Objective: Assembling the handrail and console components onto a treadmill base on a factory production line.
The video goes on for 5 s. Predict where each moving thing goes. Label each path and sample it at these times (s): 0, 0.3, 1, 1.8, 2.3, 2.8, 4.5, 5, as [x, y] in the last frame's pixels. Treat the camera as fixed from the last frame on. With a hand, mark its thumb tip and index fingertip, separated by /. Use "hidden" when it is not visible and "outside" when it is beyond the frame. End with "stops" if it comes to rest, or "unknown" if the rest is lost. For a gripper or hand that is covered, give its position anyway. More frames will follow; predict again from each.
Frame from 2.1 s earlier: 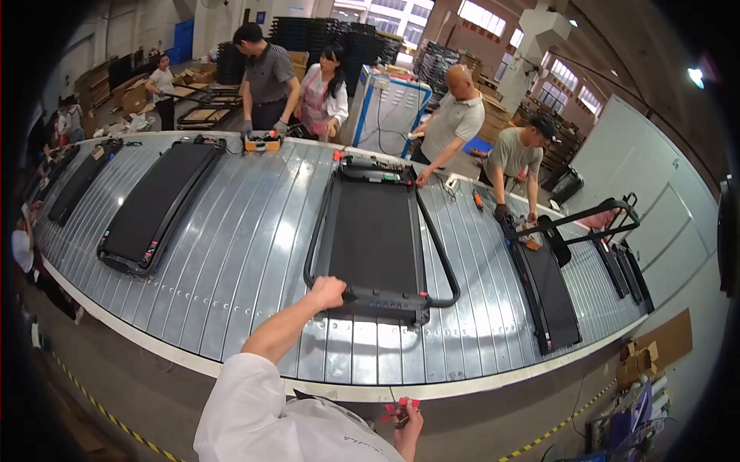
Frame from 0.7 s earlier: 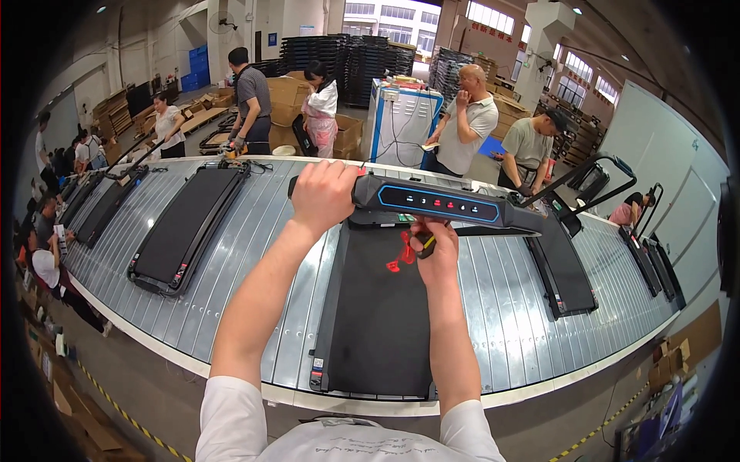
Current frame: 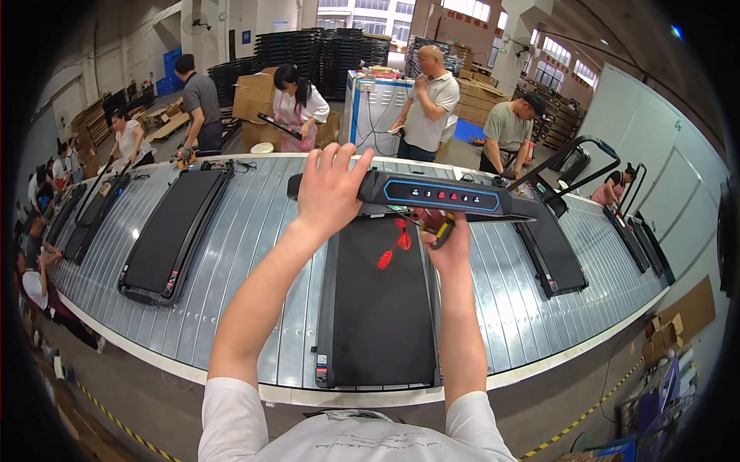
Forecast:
black treadmill handrail with console: [430, 195] [426, 210] [427, 86] [425, 95] [424, 100] [477, 98] [456, 104] [452, 101]
red safety key with cord and clip: [400, 240] [414, 151] stops
yellow and black T-handle hex wrench: [441, 232] [470, 283] [423, 385] [427, 399] [451, 391] [470, 405] [445, 409] [447, 412]
left hand: [357, 193]/[369, 163] [427, 232]/[440, 205] [425, 85]/[425, 84] unknown
right hand: [457, 207]/[444, 204] [475, 263]/[474, 253] [418, 392]/[422, 385] [422, 408]/[429, 403] [449, 400]/[454, 390] [469, 415]/[473, 403] [442, 417]/[449, 406] [443, 419]/[451, 414]

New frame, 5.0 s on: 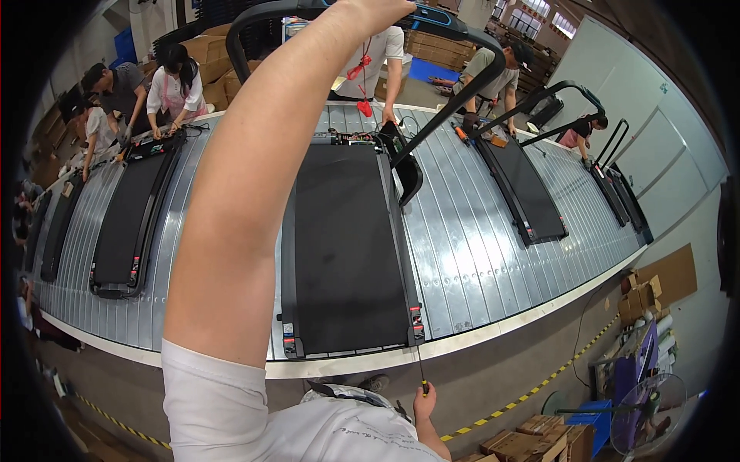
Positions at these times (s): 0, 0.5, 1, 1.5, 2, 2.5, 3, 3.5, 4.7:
black treadmill handrail with console: [399, 12] [379, 14] [373, 17] [370, 14] [378, 10] [388, 3] [388, 4] outside [364, 4]
left hand: [400, 5]/[401, 5] [387, 18]/[386, 15] [368, 28]/[373, 10] [381, 20]/[389, 14] [378, 13]/[380, 5] [382, 20]/[374, 5] [384, 17]/[380, 2] [397, 19]/outside [365, 21]/[358, 9]
right hand: [419, 388]/[428, 382] [414, 389]/[423, 384] [411, 392]/[420, 386] [404, 392]/[414, 386] [404, 389]/[414, 383] [401, 392]/[413, 386] [411, 390]/[420, 386] [421, 393]/[427, 385] [410, 389]/[417, 382]

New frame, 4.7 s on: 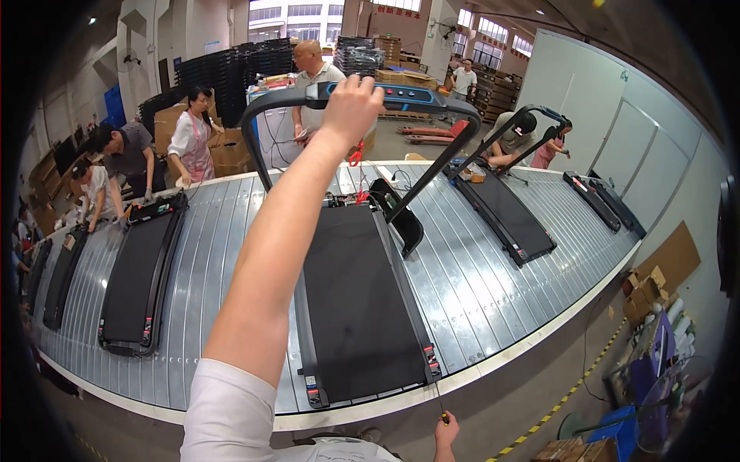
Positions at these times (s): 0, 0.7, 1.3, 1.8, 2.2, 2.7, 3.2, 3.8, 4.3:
black treadmill handrail with console: [379, 94] [372, 98] [381, 96] [379, 95] [380, 94] [382, 94] [387, 91] [425, 108] [421, 113]
yellow and black T-handle hex wrench: [443, 411] [441, 413] [444, 414] [442, 414] [442, 414] [439, 416] [442, 414] [456, 419] [467, 406]
left hand: [381, 109]/[375, 98] [371, 105]/[368, 101] [389, 99]/[391, 91] [379, 103]/[378, 98] [378, 101]/[378, 96] [388, 103]/[398, 91] [396, 97]/[398, 89] [414, 109]/[434, 99] [426, 114]/[450, 96]
right hand: [444, 420]/[448, 413] [437, 418]/[444, 412] [441, 421]/[446, 414] [439, 422]/[444, 413] [439, 421]/[444, 413] [437, 423]/[442, 415] [439, 421]/[445, 414] [452, 423]/[457, 416] [468, 415]/[469, 403]

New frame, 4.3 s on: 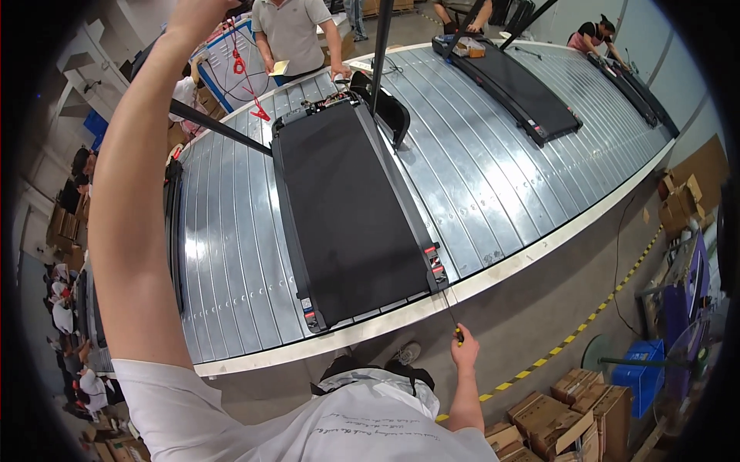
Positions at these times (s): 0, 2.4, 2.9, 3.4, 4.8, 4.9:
black treadmill handrail with console: [225, 6] hidden hidden hidden outside outside
yellow and black T-handle hex wrench: [457, 329] [349, 351] [351, 349] [477, 331] [562, 274] [546, 286]
right hand: [456, 341]/[460, 325] [348, 361]/[353, 344] [351, 361]/[353, 346] [472, 341]/[481, 331] [580, 279]/[574, 277] [564, 287]/[554, 287]

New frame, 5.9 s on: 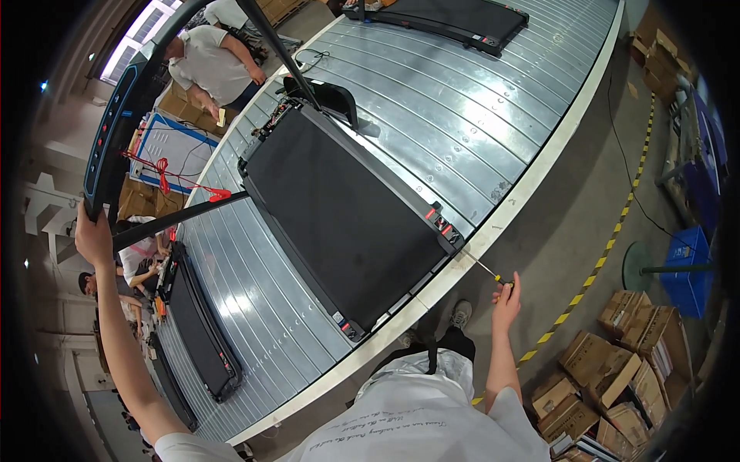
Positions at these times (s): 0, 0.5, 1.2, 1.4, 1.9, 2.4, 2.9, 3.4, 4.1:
black treadmill handrail with console: [111, 125] [118, 129] [113, 129] [110, 129] [102, 132] [104, 195] [107, 196] [118, 120] [120, 125]
yellow and black T-handle hex wrench: [495, 276] [489, 286] [483, 292] [487, 277] [483, 292] [483, 294] [484, 297] [497, 292] [495, 290]
right hand: [504, 289]/[511, 279] [490, 295]/[500, 278] [494, 285]/[488, 285] [491, 278]/[502, 271] [484, 298]/[479, 287] [492, 293]/[489, 288] [479, 310]/[496, 291] [498, 299]/[496, 284] [504, 288]/[497, 293]

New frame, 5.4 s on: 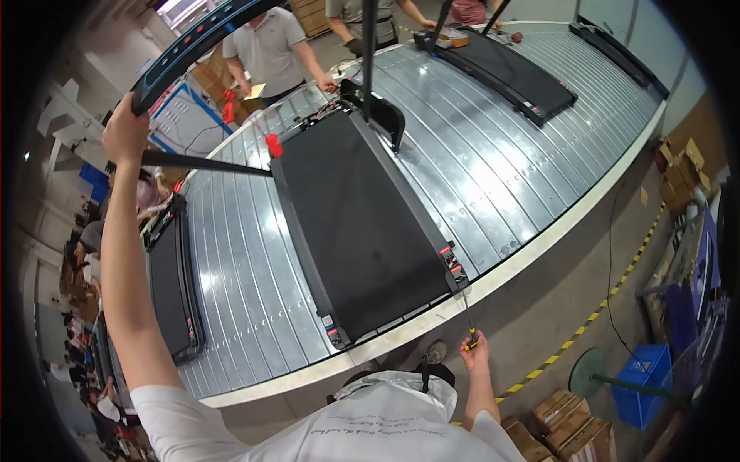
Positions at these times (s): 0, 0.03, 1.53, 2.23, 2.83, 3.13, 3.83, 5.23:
black treadmill handrail with console: [194, 46] [192, 46] [171, 103] [200, 196] [175, 188] [183, 198] [301, 117] [269, 66]
yellow and black T-handle hex wrench: [472, 333] [471, 333] [419, 369] [386, 367] [379, 372] [380, 376] [394, 376] [415, 361]
left hand: [139, 106]/[135, 93] [137, 106]/[132, 94] [156, 117]/[149, 107] [201, 109]/[194, 108] [166, 111]/[165, 106] [171, 112]/[171, 109] [185, 112]/[182, 101] [221, 97]/[224, 87]
right hand: [482, 336]/[477, 330] [482, 334]/[478, 328] [422, 369]/[421, 360] [382, 372]/[386, 361] [376, 377]/[374, 375] [383, 388]/[380, 371] [385, 393]/[397, 369] [410, 392]/[423, 366]

